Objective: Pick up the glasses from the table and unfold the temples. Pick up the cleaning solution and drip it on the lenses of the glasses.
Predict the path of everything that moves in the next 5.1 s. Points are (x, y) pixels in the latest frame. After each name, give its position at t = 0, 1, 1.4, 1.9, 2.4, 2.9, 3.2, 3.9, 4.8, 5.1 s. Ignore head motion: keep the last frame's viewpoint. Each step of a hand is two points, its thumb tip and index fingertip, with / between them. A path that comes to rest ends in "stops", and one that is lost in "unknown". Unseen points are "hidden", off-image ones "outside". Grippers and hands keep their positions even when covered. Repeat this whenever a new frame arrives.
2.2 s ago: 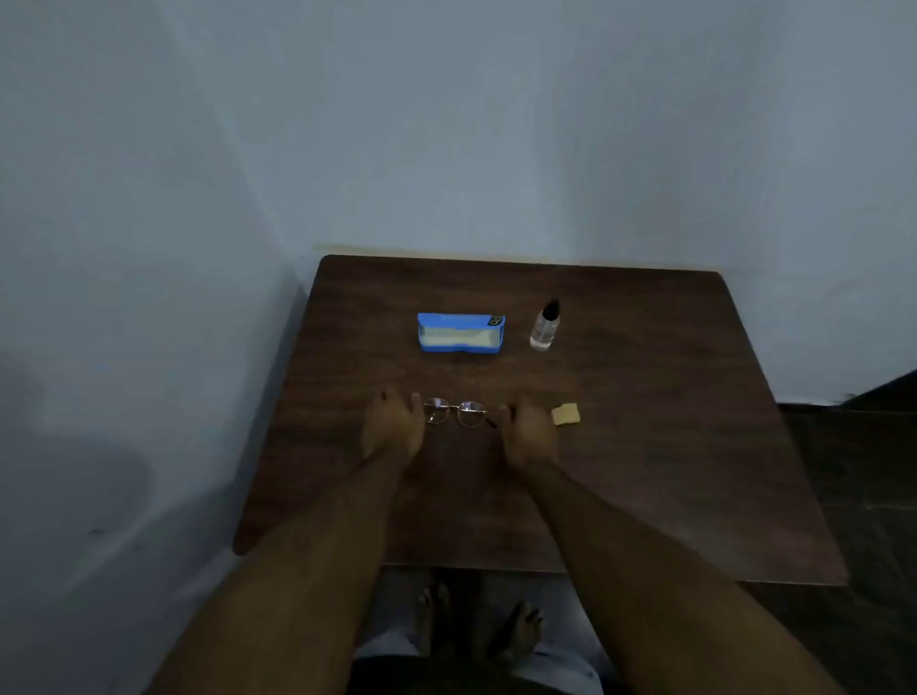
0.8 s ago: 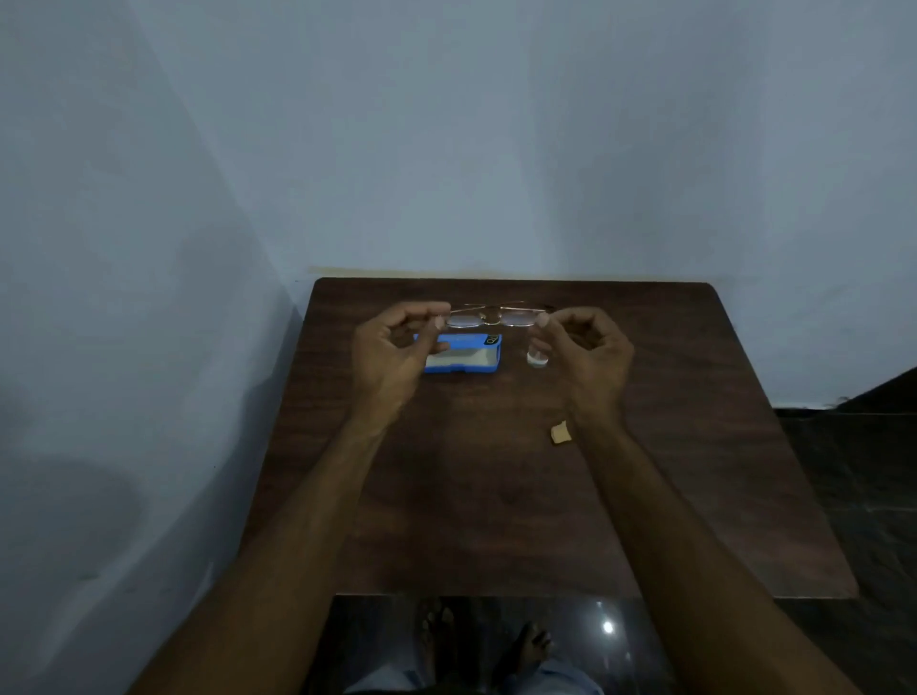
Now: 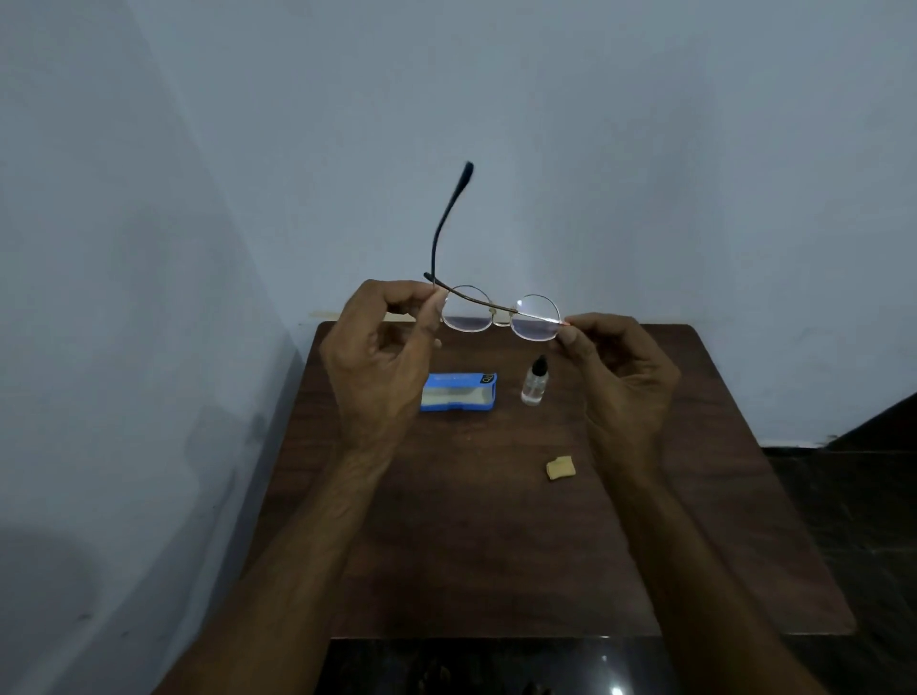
round thin-framed glasses: (502, 314) (472, 337) (493, 348) (498, 331) (512, 321) (508, 319) (475, 310) (445, 328) (427, 348) (431, 350)
small clear solution bottle with black top: (534, 381) (534, 381) (534, 381) (534, 381) (534, 381) (538, 376) (544, 356) (464, 368) (450, 385) (453, 376)
left hand: (433, 294)/(422, 294) (399, 296)/(391, 281) (417, 345)/(432, 328) (439, 336)/(444, 326) (462, 325)/(464, 318) (462, 322)/(462, 316) (428, 318)/(429, 311) (398, 334)/(400, 327) (383, 353)/(387, 346) (382, 359)/(386, 350)
right hand: (570, 335)/(575, 328) (548, 320)/(546, 325) (554, 329)/(559, 341) (592, 352)/(578, 354) (527, 395)/(542, 353) (536, 384)/(543, 342) (545, 350)/(567, 311) (446, 387)/(449, 311) (438, 388)/(431, 340) (441, 379)/(439, 325)

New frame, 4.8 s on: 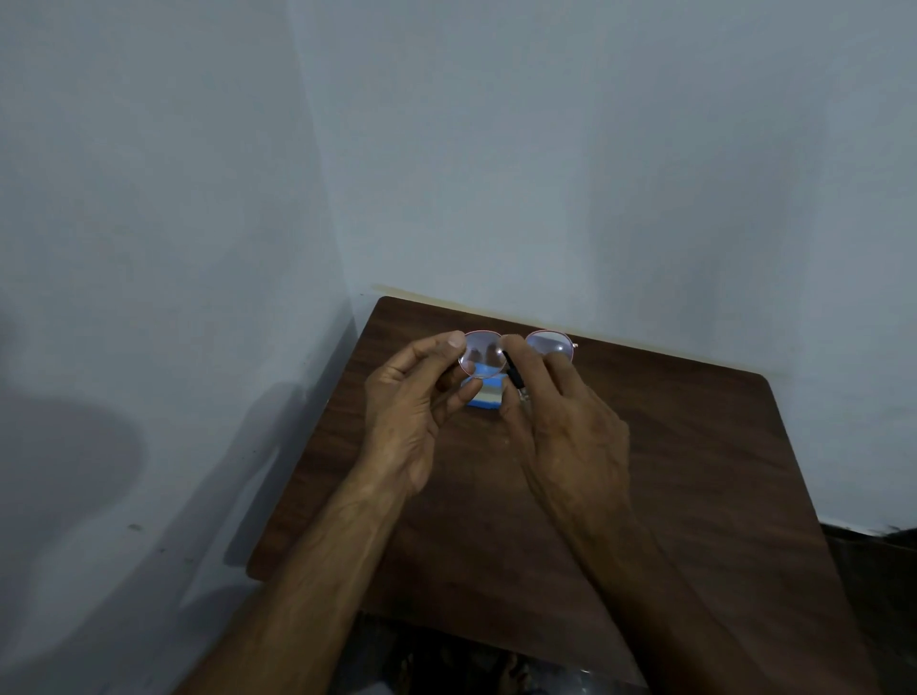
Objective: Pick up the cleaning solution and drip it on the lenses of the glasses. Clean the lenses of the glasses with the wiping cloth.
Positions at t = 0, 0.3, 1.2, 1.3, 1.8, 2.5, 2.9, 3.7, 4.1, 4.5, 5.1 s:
round thin-framed glasses: (503, 348) (506, 351) (514, 359) (512, 360) (512, 361) (531, 390) (555, 413) (561, 424) (555, 429) (530, 413) (519, 398)
small clear solution bottle with black top: (521, 391) (527, 383) (584, 395) (586, 397) (589, 393) (667, 490) (676, 506) stops
small yellow wiping cloth: (597, 493) (597, 493) (597, 493) (597, 493) (597, 493) (597, 493) (597, 493) (597, 493) (588, 498) (581, 484) (532, 390)
left hand: (459, 344)/(463, 337) (456, 349)/(460, 341) (462, 354)/(464, 346) (461, 354)/(463, 346) (463, 352)/(463, 344) (483, 380)/(487, 372) (508, 397)/(514, 389) (516, 408)/(519, 401) (509, 415)/(514, 408) (483, 403)/(488, 396) (512, 396)/(512, 393)
right hand: (507, 391)/(510, 341) (513, 383)/(523, 328) (561, 395)/(585, 342) (563, 394)/(585, 343) (569, 393)/(588, 345) (673, 472)/(681, 464) (676, 492)/(688, 487) (614, 554)/(642, 558) (592, 511)/(589, 498) (587, 485)/(587, 490) (539, 386)/(537, 382)

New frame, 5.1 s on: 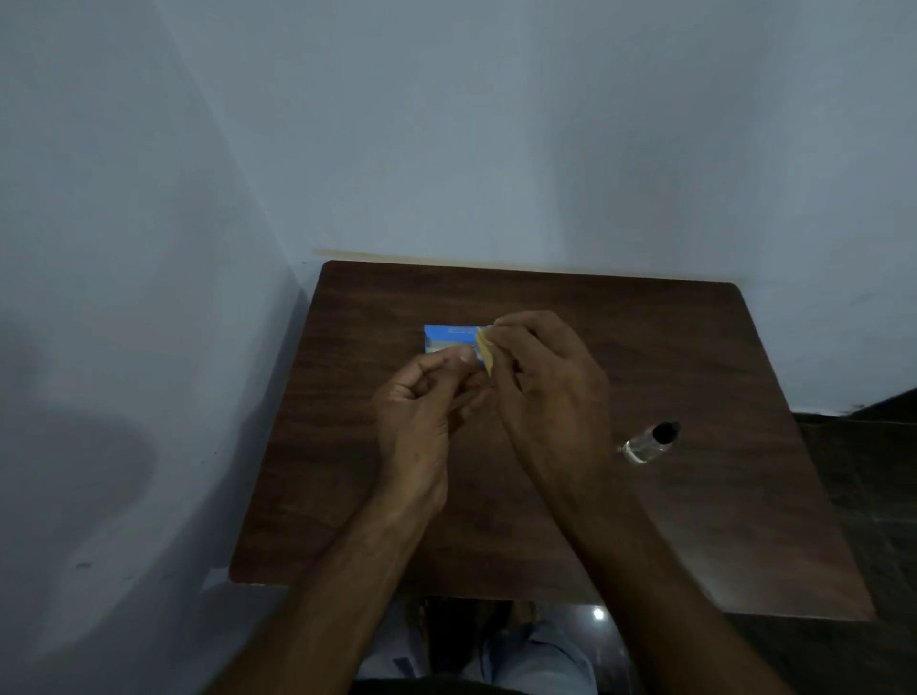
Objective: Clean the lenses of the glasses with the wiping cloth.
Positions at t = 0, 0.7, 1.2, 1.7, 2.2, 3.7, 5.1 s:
round thin-framed glasses: (476, 360) (503, 325) (483, 333) (470, 340) (469, 344) (478, 304) (458, 300)
small yellow wiping cloth: (486, 351) (479, 363) (490, 340) (475, 334) (477, 350) (454, 351) (476, 320)
left hand: (466, 360)/(468, 355) (456, 343)/(464, 335) (453, 339)/(463, 328) (449, 340)/(463, 327) (450, 346)/(462, 332) (423, 332)/(432, 316) (413, 314)/(420, 300)
right hand: (493, 345)/(490, 340) (499, 364)/(494, 353) (504, 345)/(501, 336) (494, 331)/(488, 324) (492, 346)/(487, 340) (458, 359)/(453, 342) (479, 320)/(474, 307)

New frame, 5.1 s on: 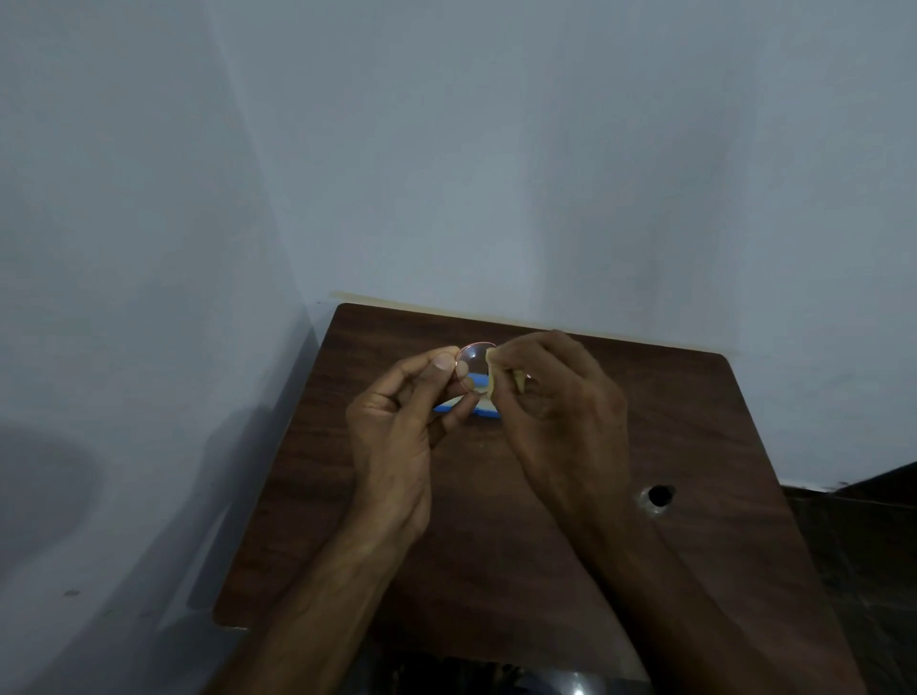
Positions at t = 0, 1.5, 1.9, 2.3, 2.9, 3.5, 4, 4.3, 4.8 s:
round thin-framed glasses: (484, 355) (502, 356) (497, 354) (491, 339) (487, 325) (503, 328) (506, 319) (523, 310) (556, 292)
small yellow wiping cloth: (502, 375) (531, 348) (530, 339) (519, 346) (546, 323) (533, 314) (526, 312) (557, 310) (572, 312)
left hand: (443, 365)/(449, 353) (444, 358)/(451, 349) (441, 358)/(441, 345) (428, 351)/(434, 343) (424, 347)/(427, 337) (444, 344)/(448, 333) (445, 335)/(449, 326) (460, 328)/(464, 317) (504, 307)/(503, 298)
right hand: (503, 375)/(499, 363) (544, 339)/(544, 334) (540, 334)/(540, 325) (532, 345)/(533, 334) (557, 327)/(559, 322) (551, 321)/(548, 314) (544, 318)/(541, 310) (564, 308)/(563, 301) (580, 309)/(575, 297)

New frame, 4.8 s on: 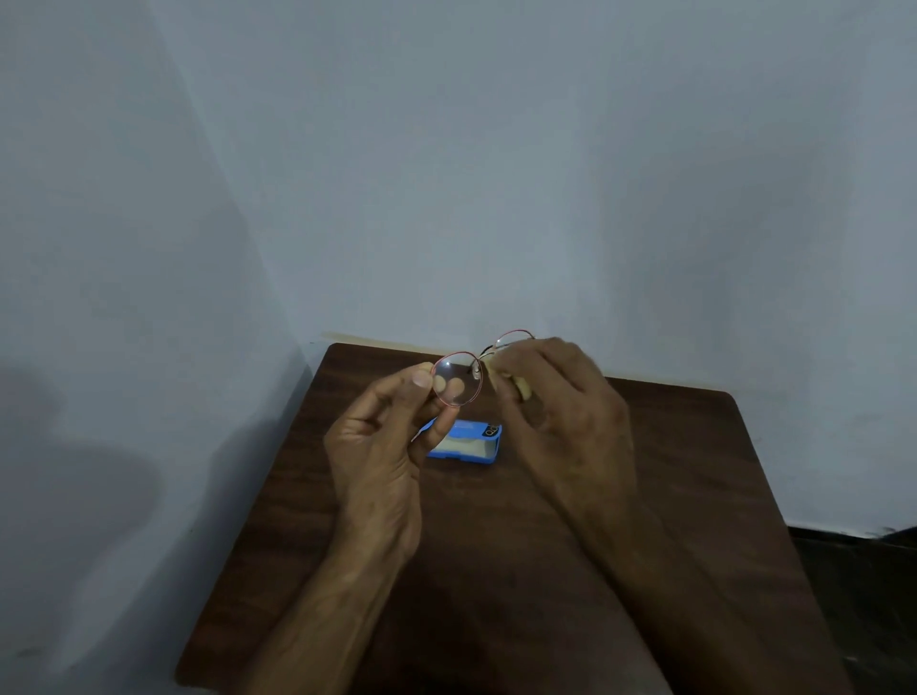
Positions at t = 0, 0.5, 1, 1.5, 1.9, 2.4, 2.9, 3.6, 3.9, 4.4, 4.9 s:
round thin-framed glasses: (481, 361) (493, 331) (495, 337) (509, 352) (513, 364) (516, 384) (434, 373) (398, 358) (381, 361) (379, 367) (387, 357)
small yellow wiping cloth: (504, 378) (554, 330) (511, 331) (530, 342) (548, 365) (543, 344) (458, 389) (427, 372) (419, 363) (431, 351) (347, 385)
left hand: (424, 379)/(428, 367) (434, 356)/(437, 346) (438, 358)/(441, 350) (457, 369)/(453, 360) (452, 390)/(452, 378) (450, 404)/(452, 392) (399, 387)/(406, 379) (327, 386)/(336, 372) (307, 394)/(324, 374) (307, 391)/(318, 377) (323, 390)/(339, 375)
right hand: (512, 376)/(510, 362) (560, 327)/(559, 315) (519, 328)/(512, 315) (530, 337)/(527, 324) (555, 362)/(552, 348) (543, 346)/(543, 329) (460, 386)/(457, 367) (448, 377)/(441, 371) (444, 365)/(433, 362) (450, 343)/(444, 344) (370, 399)/(357, 385)

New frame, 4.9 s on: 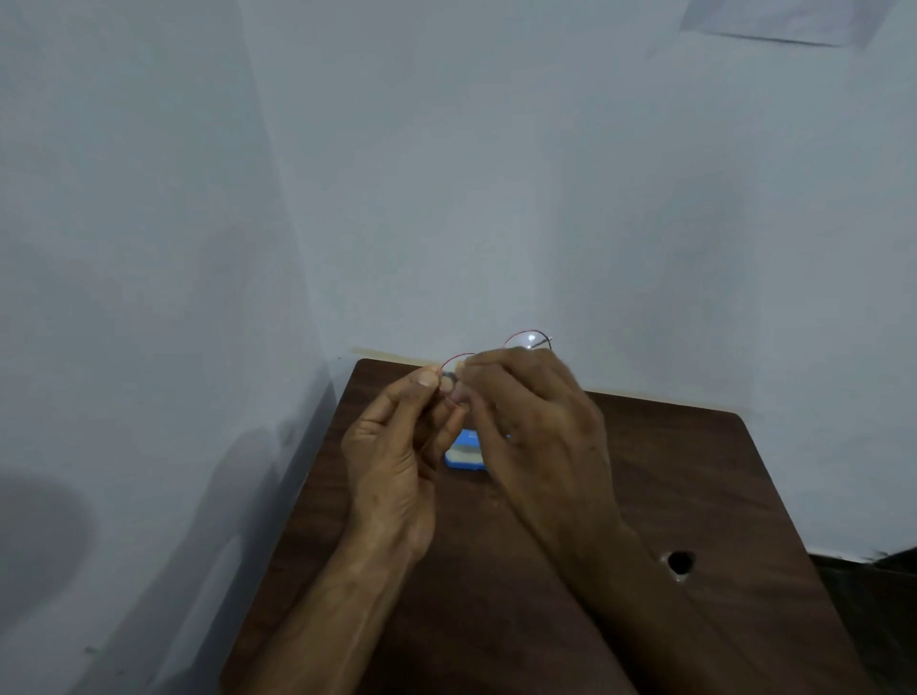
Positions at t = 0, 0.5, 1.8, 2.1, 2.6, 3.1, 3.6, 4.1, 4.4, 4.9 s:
round thin-framed glasses: (484, 357) (481, 365) (501, 350) (502, 347) (490, 342) (509, 323) (482, 343) (474, 334) (477, 333) (494, 333)
small yellow wiping cloth: (463, 377) (506, 378) (469, 404) (465, 402) (503, 357) (451, 342) (494, 354) (506, 331) (510, 318) (431, 381)
left hand: (430, 384)/(437, 372) (443, 387)/(448, 376) (440, 379)/(445, 369) (438, 375)/(444, 363) (436, 369)/(439, 356) (435, 366)/(441, 354) (418, 360)/(423, 347) (405, 359)/(414, 346) (409, 359)/(418, 345) (433, 362)/(443, 352)
right hand: (484, 389)/(472, 377) (508, 376)/(498, 373) (486, 413)/(472, 392) (484, 410)/(471, 386) (519, 361)/(510, 343) (483, 372)/(469, 349) (508, 364)/(503, 346) (527, 344)/(518, 332) (534, 332)/(523, 319) (460, 403)/(450, 377)

